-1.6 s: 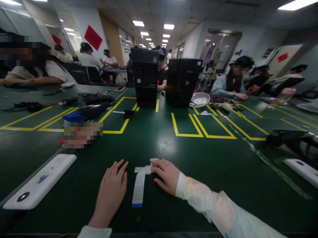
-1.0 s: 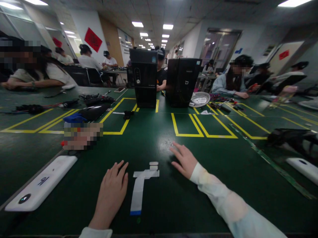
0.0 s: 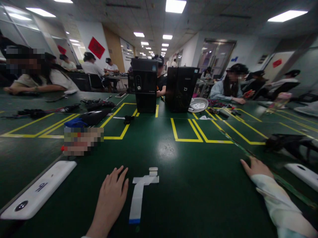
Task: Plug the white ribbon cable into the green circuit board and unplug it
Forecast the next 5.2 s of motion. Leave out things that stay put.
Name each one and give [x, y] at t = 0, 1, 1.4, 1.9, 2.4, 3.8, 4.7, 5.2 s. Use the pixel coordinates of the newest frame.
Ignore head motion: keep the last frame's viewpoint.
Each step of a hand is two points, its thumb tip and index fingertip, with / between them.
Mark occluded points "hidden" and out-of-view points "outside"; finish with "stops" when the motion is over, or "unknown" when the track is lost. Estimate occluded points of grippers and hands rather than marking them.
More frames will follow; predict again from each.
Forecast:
white ribbon cable: [139, 191] [139, 191] [139, 191] [139, 191] [139, 191] [152, 179] [150, 175] [149, 175]
long green circuit board: [261, 166] [210, 158] [191, 155] [156, 153] [149, 156] [150, 159] [150, 157] [149, 157]
left hand: [127, 180]/[126, 169] [127, 181]/[125, 170] [127, 182]/[124, 170] [127, 182]/[124, 170] [128, 182]/[125, 171] [150, 186]/[154, 174] [170, 188]/[168, 171] [172, 187]/[170, 170]

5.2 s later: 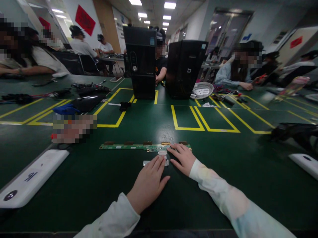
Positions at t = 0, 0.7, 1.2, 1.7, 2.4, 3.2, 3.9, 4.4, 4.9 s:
white ribbon cable: [147, 163] [147, 163] [147, 161] [147, 162] [147, 161] [150, 171] [160, 174] [228, 180] [234, 170]
long green circuit board: [145, 147] [146, 147] [146, 147] [146, 147] [147, 149] [146, 149] [156, 152] [243, 171] [257, 166]
left hand: [170, 177]/[168, 160] [170, 176]/[167, 159] [166, 174]/[168, 158] [171, 174]/[167, 157] [171, 169]/[167, 156] [111, 177]/[110, 165] [115, 171]/[113, 159] stops
right hand: [171, 159]/[167, 149] [172, 159]/[167, 149] [172, 160]/[167, 149] [172, 160]/[167, 149] [172, 160]/[166, 149] [169, 163]/[162, 154] [175, 173]/[170, 158] [249, 191]/[241, 174] unknown

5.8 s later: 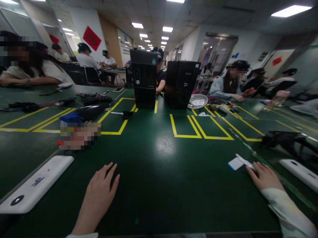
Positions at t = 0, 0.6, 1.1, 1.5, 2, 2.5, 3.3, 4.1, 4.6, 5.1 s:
white ribbon cable: [239, 162] [173, 176] [131, 186] [131, 185] [131, 185] [131, 185] [131, 185] [131, 185] [131, 185] [130, 176]
long green circuit board: [263, 163] [263, 163] [263, 163] [263, 163] [268, 167] [243, 163] [197, 155] [149, 152] stops
left hand: [118, 176]/[115, 165] [119, 176]/[115, 165] [115, 175]/[116, 164] [116, 176]/[114, 165] [117, 176]/[114, 165] [117, 176]/[114, 165] [117, 176]/[115, 165] [117, 176]/[115, 165] [118, 176]/[116, 165] [147, 184]/[148, 170]
right hand: [246, 166]/[250, 164] [180, 171]/[176, 160] [136, 188]/[139, 167] [163, 170]/[161, 153] [248, 151]/[256, 153] unknown

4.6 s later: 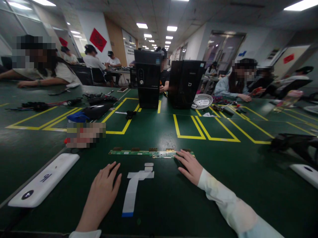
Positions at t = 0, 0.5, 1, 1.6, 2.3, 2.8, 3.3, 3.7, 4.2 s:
white ribbon cable: [133, 185] [132, 175] [150, 173] [152, 170] [151, 169] [152, 169] [152, 168] [158, 174] [157, 176]
left hand: [120, 175]/[119, 164] [150, 185]/[150, 170] [173, 184]/[171, 169] [174, 182]/[172, 166] [174, 184]/[171, 166] [175, 183]/[172, 165] [174, 182]/[172, 164] [170, 177]/[172, 165] [165, 173]/[167, 162]
right hand: [179, 167]/[174, 156] [177, 169]/[173, 158] [176, 169]/[172, 157] [176, 170]/[172, 157] stops

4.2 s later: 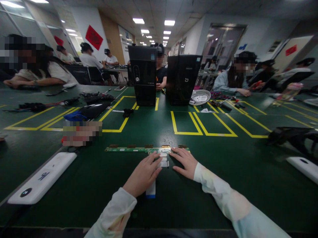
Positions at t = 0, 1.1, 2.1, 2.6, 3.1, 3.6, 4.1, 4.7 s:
white ribbon cable: [154, 172] [153, 174] [241, 181] [245, 158] [244, 150] [231, 155] [165, 166] [135, 182]
long green circuit board: [148, 150] [146, 150] [250, 168] [265, 162] [265, 158] stops
left hand: [161, 168]/[163, 158] [125, 174]/[127, 163] [124, 175]/[125, 162] [124, 175]/[126, 162] [124, 175]/[125, 162] [124, 175]/[126, 162] [124, 174]/[126, 162] [121, 171]/[122, 163]
right hand: [174, 167]/[169, 153] [167, 168]/[161, 158] [268, 204]/[256, 188] [258, 168]/[263, 166] [256, 157]/[260, 159] [244, 160]/[246, 155] [179, 163]/[174, 155] [150, 179]/[145, 165]

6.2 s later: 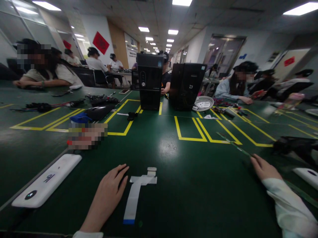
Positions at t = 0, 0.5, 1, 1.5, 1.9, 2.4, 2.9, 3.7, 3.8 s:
white ribbon cable: [136, 190] [136, 190] [136, 190] [136, 190] [136, 190] [135, 180] [154, 175] stops
long green circuit board: [258, 161] [236, 164] [177, 156] [156, 157] stops
left hand: [127, 178]/[128, 168] [127, 178]/[128, 167] [127, 178]/[128, 167] [127, 178]/[128, 167] [130, 179]/[133, 168] [153, 187]/[159, 175] [175, 188]/[175, 172] [182, 189]/[175, 169] [182, 188]/[175, 169]
right hand: [251, 158]/[253, 157] [234, 172]/[228, 162] [177, 174]/[173, 160] [162, 176]/[158, 160] [185, 169]/[179, 160] [182, 173]/[177, 162] stops

